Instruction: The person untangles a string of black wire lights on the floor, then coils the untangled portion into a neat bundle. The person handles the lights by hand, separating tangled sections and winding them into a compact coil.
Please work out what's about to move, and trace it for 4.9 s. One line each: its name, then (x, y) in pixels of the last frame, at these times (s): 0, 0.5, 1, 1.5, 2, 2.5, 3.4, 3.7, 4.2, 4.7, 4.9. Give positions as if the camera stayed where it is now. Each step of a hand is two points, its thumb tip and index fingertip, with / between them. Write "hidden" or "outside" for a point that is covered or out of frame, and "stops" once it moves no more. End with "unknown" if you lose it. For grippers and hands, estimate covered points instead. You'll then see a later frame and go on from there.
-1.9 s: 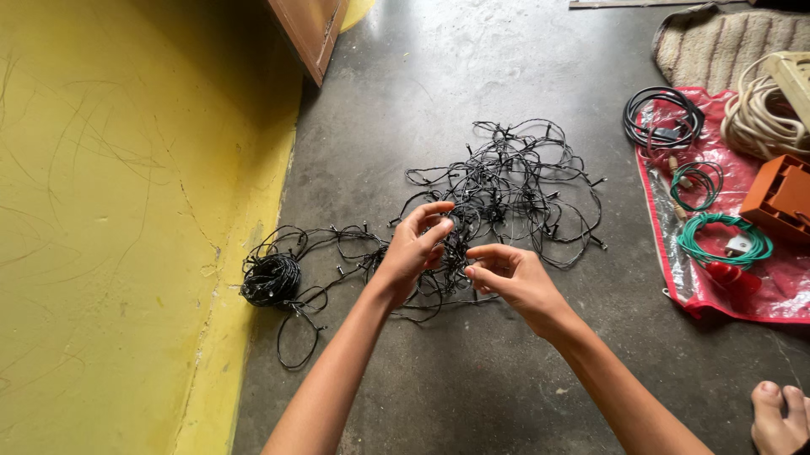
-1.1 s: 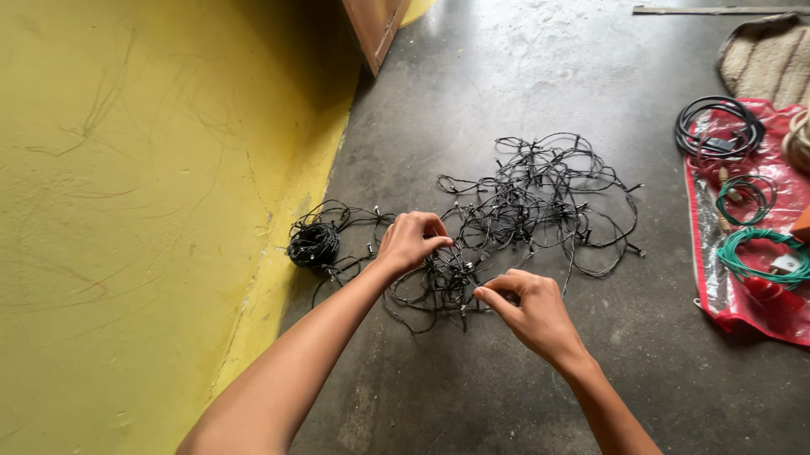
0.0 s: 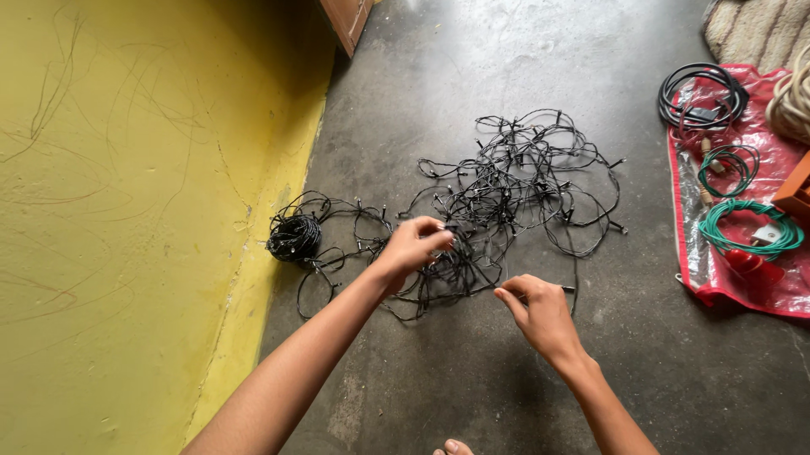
black wire string lights: (466, 234) (446, 233) (456, 225) (456, 232) (474, 216) (469, 236) (464, 254) (456, 251) (459, 232) (477, 212) (475, 214)
left hand: (452, 237)/(450, 235) (373, 236)/(363, 234) (452, 287)/(468, 276) (432, 304)/(422, 306) (479, 233)/(477, 248) (500, 198)/(510, 210) (470, 174)/(504, 212) (494, 175)/(501, 210) (458, 316)/(462, 309) (496, 255)/(497, 250) (460, 216)/(468, 227)
right hand: (498, 291)/(501, 288) (536, 256)/(527, 254) (463, 320)/(465, 332) (559, 268)/(561, 262) (539, 243)/(543, 240) (500, 274)/(480, 270) (445, 327)/(435, 314) (543, 233)/(512, 242) (582, 188)/(565, 186) (675, 114)/(685, 71) (713, 131)/(728, 104)

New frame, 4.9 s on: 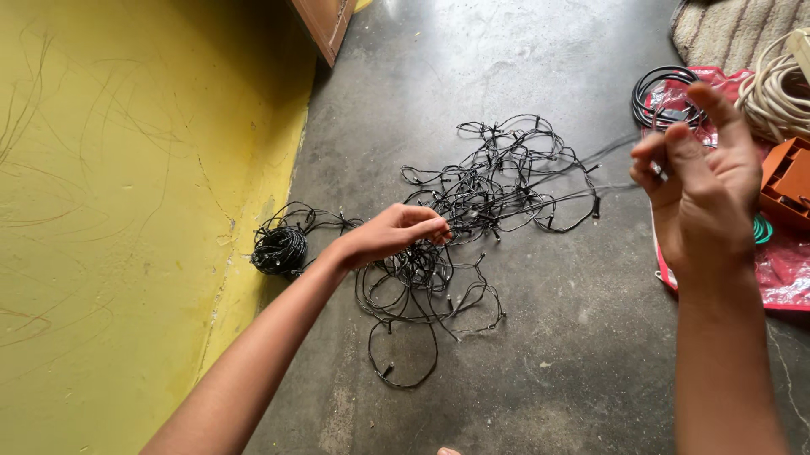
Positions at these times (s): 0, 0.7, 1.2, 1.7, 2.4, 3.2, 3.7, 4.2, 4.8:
black wire string lights: (456, 221) (451, 265) (454, 232) (443, 258) (446, 241) (438, 237) (428, 241) (422, 243) (432, 238)
left hand: (442, 224)/(450, 234) (493, 256)/(486, 248) (438, 255)/(436, 259) (490, 228)/(489, 235) (412, 276)/(410, 269) (334, 261)/(365, 251) (356, 262)/(383, 251) (394, 295)/(392, 265) (341, 279)/(354, 272)
right hand: (677, 137)/(690, 111) (520, 245)/(515, 243) (671, 144)/(658, 156) (489, 240)/(486, 199) (584, 172)/(571, 177) (670, 196)/(657, 202) (433, 285)/(433, 262) (435, 281)/(433, 279) (494, 237)/(493, 239)

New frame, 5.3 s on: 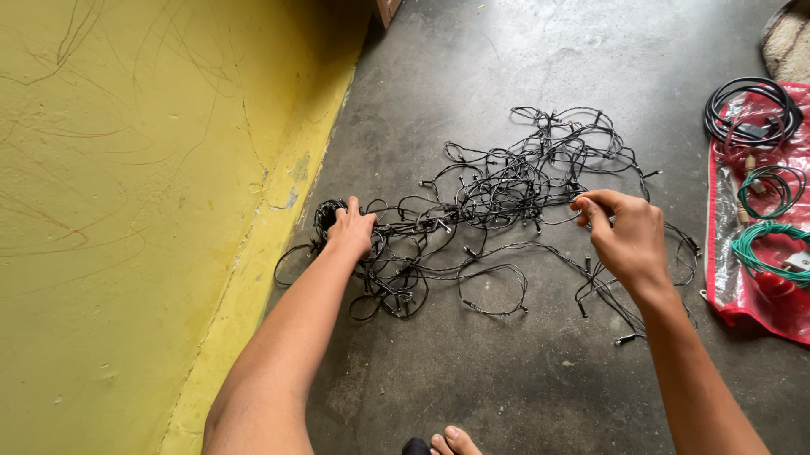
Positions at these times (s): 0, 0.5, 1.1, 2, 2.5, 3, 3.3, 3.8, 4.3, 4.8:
black wire string lights: (475, 209) (478, 204) (487, 212) (499, 197) (490, 206) (524, 195) (512, 198) (499, 199) (490, 203) (483, 209)
left hand: (359, 253)/(376, 224) (356, 216)/(365, 199) (445, 232)/(453, 183) (420, 112)/(440, 143) (324, 147)/(317, 146) (515, 203)/(513, 202) (483, 170)/(491, 177) (395, 160)/(401, 171) (331, 143)/(340, 161) (361, 139)/(364, 155)
right hand: (586, 204)/(578, 199) (620, 192)/(610, 189) (626, 157)/(613, 154) (664, 157)/(656, 152) (741, 123)/(719, 127) (719, 97)/(694, 100) (715, 138)/(698, 138) (809, 162)/(790, 165) outside (491, 264)/(490, 244)

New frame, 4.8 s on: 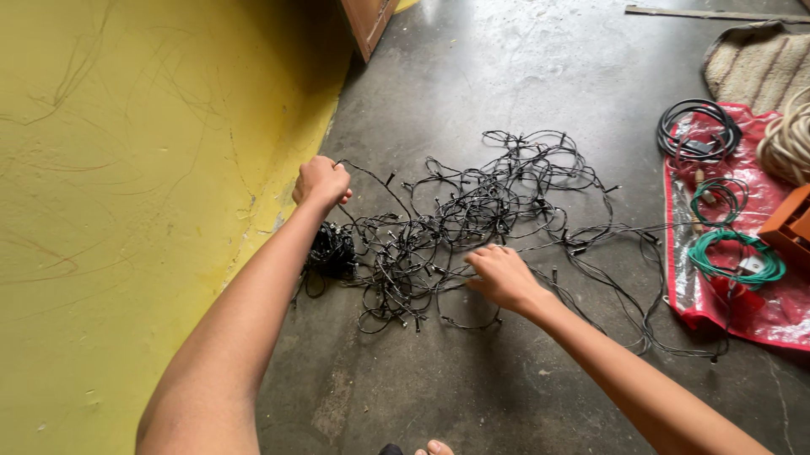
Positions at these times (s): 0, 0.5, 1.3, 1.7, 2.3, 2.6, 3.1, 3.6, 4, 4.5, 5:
black wire string lights: (456, 227) (461, 234) (461, 236) (469, 240) (486, 234) (477, 225) (473, 219) (488, 193) (482, 206) (496, 200) (496, 194)
left hand: (339, 166)/(342, 181) (454, 254)/(450, 249) (391, 252)/(417, 249) (562, 188)/(562, 167) (538, 140)/(539, 161) outside/(590, 20) outside (445, 26)/(486, 27) (496, 90)/(515, 60) (507, 78)/(507, 92) (499, 22)/(542, 40)
right hand: (465, 279)/(463, 259) (497, 196)/(490, 191) (653, 139)/(639, 141) (588, 166)/(575, 164) (627, 75)/(613, 84) (631, 52)/(639, 58) (583, 43)/(570, 58) (552, 63)/(542, 106) (592, 99)/(563, 68) (561, 55)/(540, 56) (568, 94)/(558, 115)

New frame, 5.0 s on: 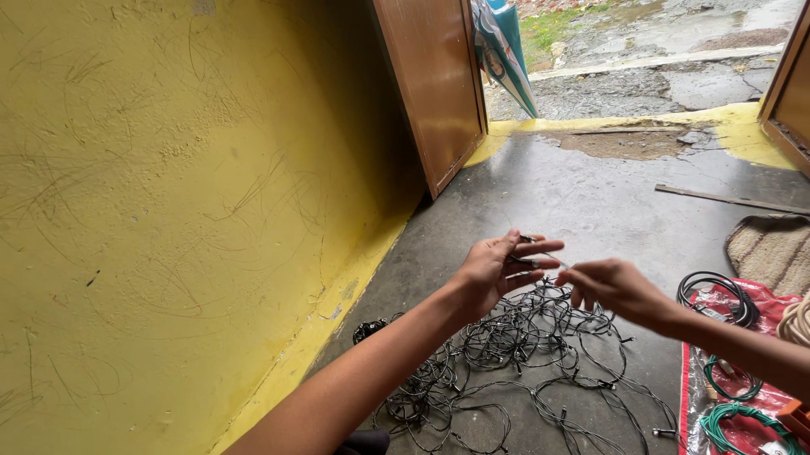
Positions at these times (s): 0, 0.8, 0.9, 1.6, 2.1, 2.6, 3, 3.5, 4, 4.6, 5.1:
black wire string lights: (500, 341) (499, 341) (502, 345) (495, 330) (492, 335) (490, 347) (509, 349) (533, 365) (531, 361) (514, 372) (525, 343)
left hand: (512, 230)/(542, 244) (507, 276)/(525, 288) (519, 274)/(532, 294) (449, 213)/(475, 212) (496, 236)/(507, 255) (486, 223)/(510, 238) (501, 247)/(509, 255) (563, 266)/(591, 312) (497, 226)/(521, 226) (555, 278)/(538, 298) (552, 247)/(584, 280)
right hand: (566, 276)/(560, 286) (555, 285)/(543, 286) (566, 267)/(556, 273) (559, 286)/(544, 306) (514, 273)/(508, 275) (534, 272)/(522, 282) (578, 356)/(574, 367) (596, 286)/(599, 309) (603, 333)/(594, 373) (564, 333)/(551, 327) (607, 270)/(594, 288)

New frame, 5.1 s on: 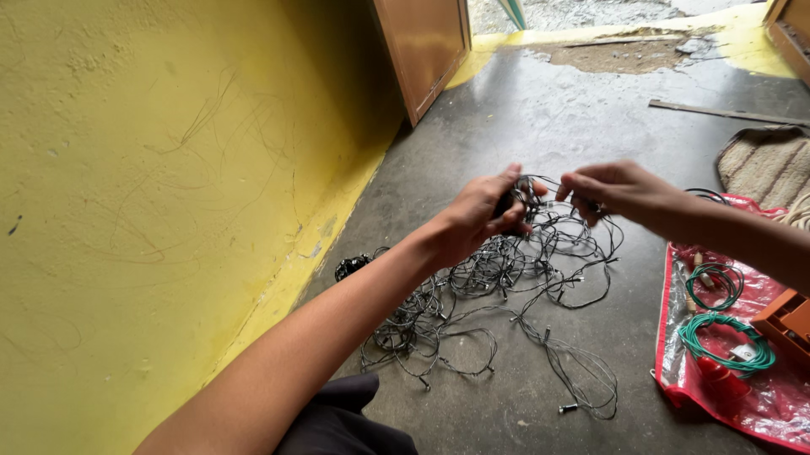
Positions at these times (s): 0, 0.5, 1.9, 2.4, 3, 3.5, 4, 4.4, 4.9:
black wire string lights: (487, 263) (480, 260) (484, 263) (505, 245) (500, 259) (492, 260) (504, 266) (506, 273) (495, 270)
left hand: (512, 158)/(546, 192) (510, 153)/(484, 161) (539, 176)/(485, 170) (535, 247)/(504, 220) (540, 179)/(551, 213) (544, 177)/(548, 217) (541, 174)/(541, 254) (537, 195)/(537, 271) (524, 190)/(531, 230)
right hand: (570, 181)/(559, 203) (530, 271)/(524, 282) (524, 269)/(543, 301) (552, 202)/(550, 224) (557, 175)/(541, 195) (573, 294)/(531, 283) (570, 240)/(579, 250) (550, 211)/(543, 199) (558, 189)/(557, 191)

